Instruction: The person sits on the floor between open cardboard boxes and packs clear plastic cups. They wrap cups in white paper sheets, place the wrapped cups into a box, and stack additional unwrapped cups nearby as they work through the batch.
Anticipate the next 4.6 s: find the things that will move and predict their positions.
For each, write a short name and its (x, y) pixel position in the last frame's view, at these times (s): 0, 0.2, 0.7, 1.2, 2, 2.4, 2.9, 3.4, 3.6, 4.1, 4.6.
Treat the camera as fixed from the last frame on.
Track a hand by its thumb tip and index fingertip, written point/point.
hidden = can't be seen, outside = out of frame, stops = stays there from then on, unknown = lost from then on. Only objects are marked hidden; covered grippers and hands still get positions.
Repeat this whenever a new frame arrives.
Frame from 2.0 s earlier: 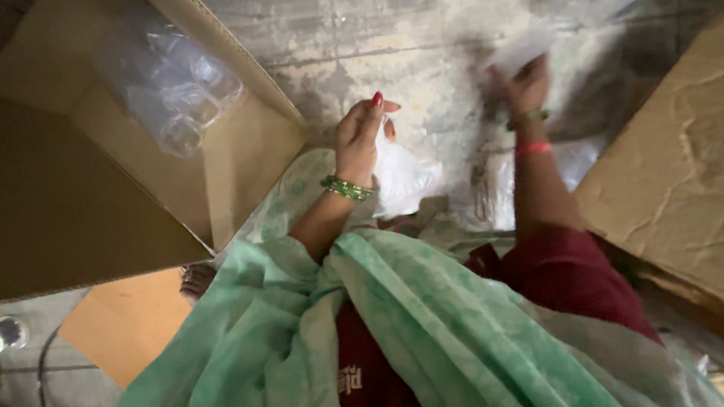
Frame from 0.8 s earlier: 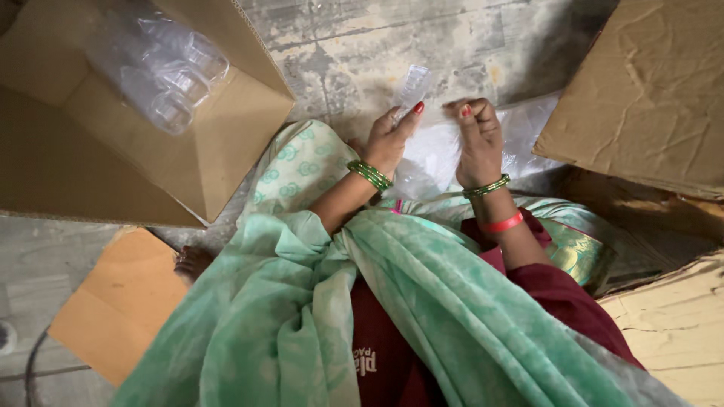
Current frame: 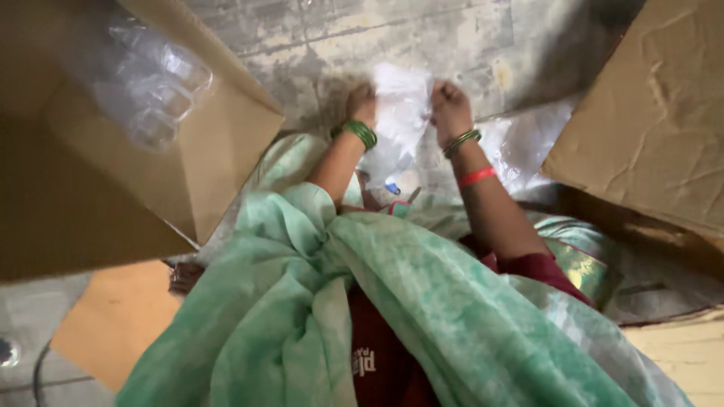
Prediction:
bundle of thin translucent plastic bags: (390, 147) (394, 158) (397, 165) (409, 171) (372, 144) (392, 159) (356, 156) (377, 168) (380, 178) (389, 171) (400, 189)
stack of clear plastic cups: (399, 96) (416, 114) (423, 124) (423, 124) hidden hidden (379, 127) (397, 131) (403, 119) (402, 124) hidden
stack of clear plastic cups: hidden hidden outside (520, 29) (437, 77) (400, 85) (360, 91) (394, 95) (418, 87) (419, 87) (412, 109)
clear plastic sleeve bag: (400, 102) (413, 121) (418, 137) (423, 140) (395, 121) hidden hidden hidden hidden (398, 150) (415, 150)
left hand: (395, 90)/(395, 89) (392, 104)/(383, 106) (393, 117)/(386, 119) (394, 111)/(386, 111) (372, 80)/(361, 82) (420, 111)/(387, 70) (367, 113)/(363, 75) (398, 124)/(386, 80) (399, 135)/(386, 89) (383, 107)/(381, 95) (394, 127)/(385, 111)
right hand: (425, 89)/(423, 91) (428, 95)/(433, 97) outside (470, 77)/(489, 34) (414, 115)/(427, 89) (398, 113)/(421, 81) (380, 138)/(398, 107) (392, 140)/(413, 99) (401, 142)/(424, 99) (415, 145)/(439, 87) (429, 165)/(433, 159)

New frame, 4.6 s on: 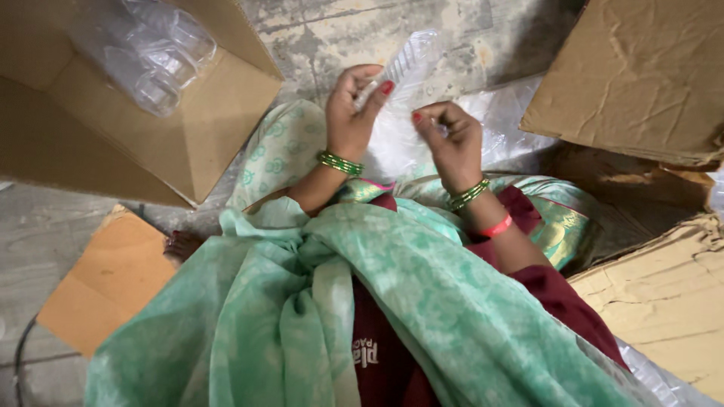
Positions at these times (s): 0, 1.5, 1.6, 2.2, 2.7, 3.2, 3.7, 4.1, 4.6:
bundle of thin translucent plastic bags: (391, 147) (379, 140) (377, 148) (368, 118) (368, 112) (352, 113) (392, 122) (397, 126) (401, 130)
stack of clear plastic cups: hidden (404, 100) (400, 102) (403, 99) (390, 91) (377, 104) (415, 74) (432, 89) (430, 79)
stack of clear plastic cups: (402, 68) (415, 54) (415, 65) (414, 78) (371, 49) (351, 64) (426, 38) (456, 40) (454, 35)
clear plastic sleeve bag: (405, 107) (411, 73) (410, 77) (413, 84) (380, 62) (363, 79) (426, 48) (450, 60) (446, 53)
left hand: (385, 85)/(377, 71) (383, 47)/(376, 61) (379, 67)/(370, 77) (363, 51)/(356, 44) (382, 61)/(354, 22) (359, 69)/(327, 43) (434, 69)/(395, 16) (403, 168)/(383, 141) (414, 142)/(399, 123)
right hand: (418, 122)/(422, 116) (424, 45)/(421, 40) (417, 67)/(413, 57) (382, 116)/(392, 84) (388, 121)/(397, 86) (385, 130)/(396, 97) (402, 115)/(408, 87) (420, 119)/(434, 80) (414, 109)/(431, 73)

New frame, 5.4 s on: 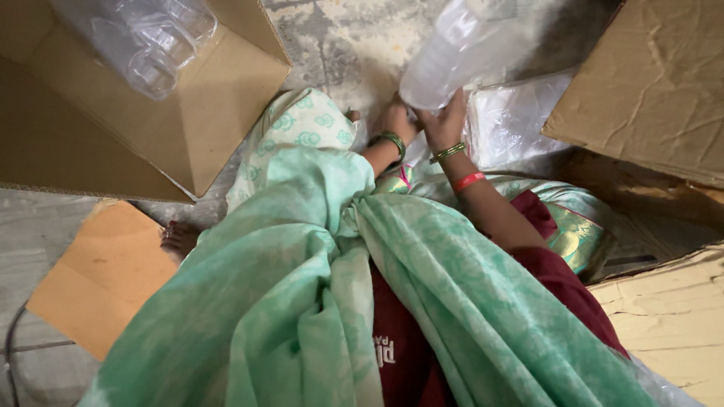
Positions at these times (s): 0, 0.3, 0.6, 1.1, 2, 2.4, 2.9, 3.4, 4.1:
bundle of thin translucent plastic bags: (397, 136) (390, 143) (378, 121) (254, 101) (212, 124) (176, 127) (215, 140) (330, 125) (362, 122)
stack of clear plastic cups: (430, 79) (436, 96) (455, 98) (292, 93) (146, 96) (119, 67) (113, 63) stops
stack of clear plastic cups: (458, 29) (475, 65) (479, 70) (211, 57) (107, 76) (92, 38) (83, 38) stops
clear plastic sleeve bag: (452, 47) (466, 75) (475, 77) (250, 73) (124, 84) (105, 52) (97, 52) stops
left hand: (430, 120)/(409, 93) (421, 118)/(391, 45) (464, 101)/(467, 43) (165, 35)/(152, 15) (103, 70)/(98, 111) (100, 38)/(77, 70) (170, 90)/(147, 104) (371, 65)/(376, 66) (371, 62)/(375, 68)
right hand: (410, 103)/(443, 74) (412, 115)/(426, 91) (420, 99)/(426, 84) (332, 111)/(322, 60) (235, 154)/(215, 121) (237, 154)/(220, 127) (245, 150)/(226, 123) outside (416, 77)/(424, 43)

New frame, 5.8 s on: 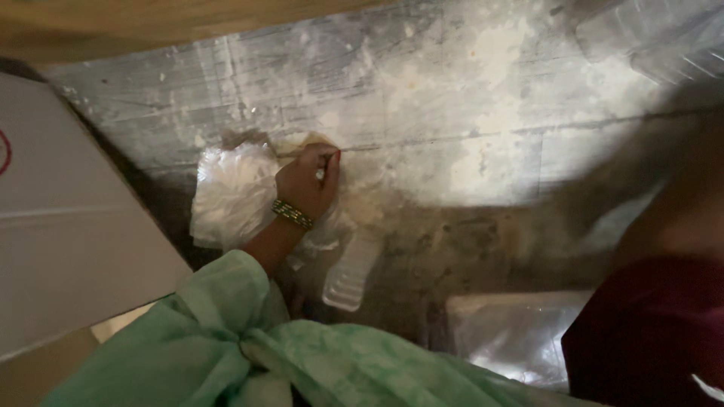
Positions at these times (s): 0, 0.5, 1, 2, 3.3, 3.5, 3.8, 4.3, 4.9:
bundle of thin translucent plastic bags: (235, 198) (229, 199) (227, 199) (231, 191) (274, 240) (305, 283) (320, 299) outside (371, 359)
bunch of clear plastic cup stacks: (662, 40) (661, 55) (660, 69) (408, 231) stops
stack of clear plastic cups: hidden hidden (678, 111) (439, 304) stops
left hand: (336, 155)/(333, 153) (329, 158)/(322, 156) (332, 154)/(325, 150) (340, 147)/(329, 143) (307, 182)/(306, 173) (300, 224)/(310, 215) (324, 251)/(337, 246) outside (367, 332)/(371, 311)

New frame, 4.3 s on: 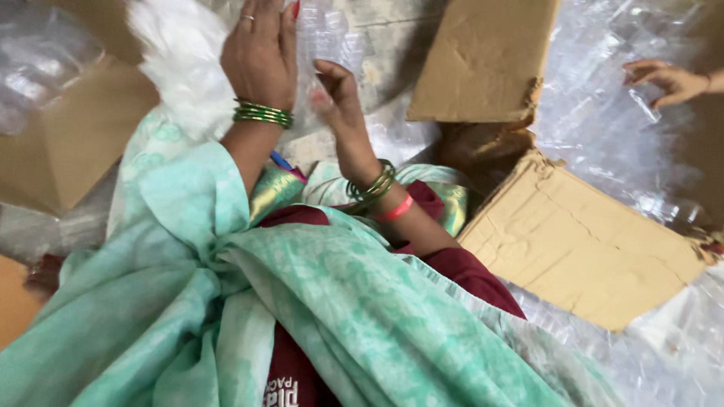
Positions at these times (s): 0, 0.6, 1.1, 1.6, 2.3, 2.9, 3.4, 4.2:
bundle of thin translucent plastic bags: (187, 62) (320, 141) (317, 149) (305, 153) (323, 139) (298, 161) (284, 166) (277, 159)
stack of clear plastic cups: (349, 69) (349, 69) (349, 69) (349, 69) (349, 69) (349, 69) (378, 72) (338, 92)
clear plastic sleeve bag: hidden (330, 116) (332, 127) (329, 136) (334, 110) (328, 124) (330, 135) (327, 146)
left hand: (286, 14)/outside (315, 107)/(314, 105) (316, 110)/(318, 112) (310, 120)/(327, 120) (324, 105)/(321, 102) (307, 124)/(298, 128) (303, 126)/(303, 134) (304, 123)/(304, 123)
right hand: (321, 97)/(324, 77) (347, 106)/(346, 113) (356, 99)/(351, 108) (346, 121)/(336, 125) (354, 83)/(345, 82) (332, 102)/(349, 98) (352, 100)/(369, 93) (338, 127)/(335, 90)

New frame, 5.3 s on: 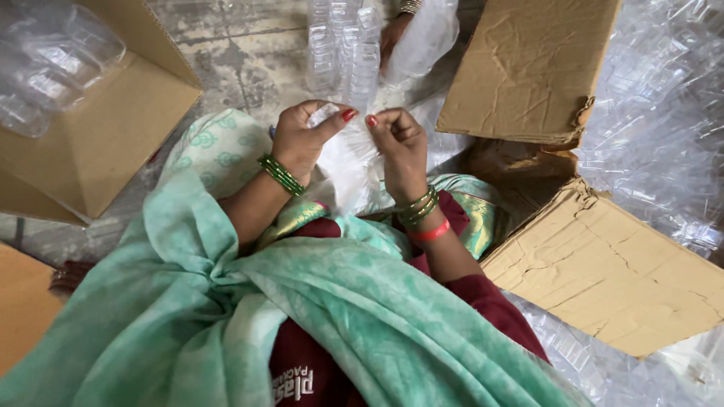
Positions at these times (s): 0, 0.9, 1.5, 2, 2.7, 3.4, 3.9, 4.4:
bundle of thin translucent plastic bags: (345, 164) (338, 172) (346, 158) (318, 144) (246, 141) (173, 195) (229, 121) (256, 148)
stack of clear plastic cups: (362, 79) (362, 79) (362, 97) (362, 95) (249, 78) outside outside outside
clear plastic sleeve bag: (355, 136) (357, 148) (361, 94) (362, 90) (236, 69) outside stops
left hand: (349, 118)/(350, 113) (343, 136)/(344, 133) (340, 98)/(334, 104) (316, 62)/(306, 72) (231, 68)/(216, 70) (127, 177)/(72, 167) (188, 61)/(175, 40) (282, 100)/(282, 105)
right hand: (374, 121)/(376, 126) (377, 158)/(371, 152) (374, 93)/(374, 93) (340, 131)/(347, 101) (314, 148)/(311, 101) (54, 171)/outside (308, 94)/(333, 71) (332, 74)/(365, 51)

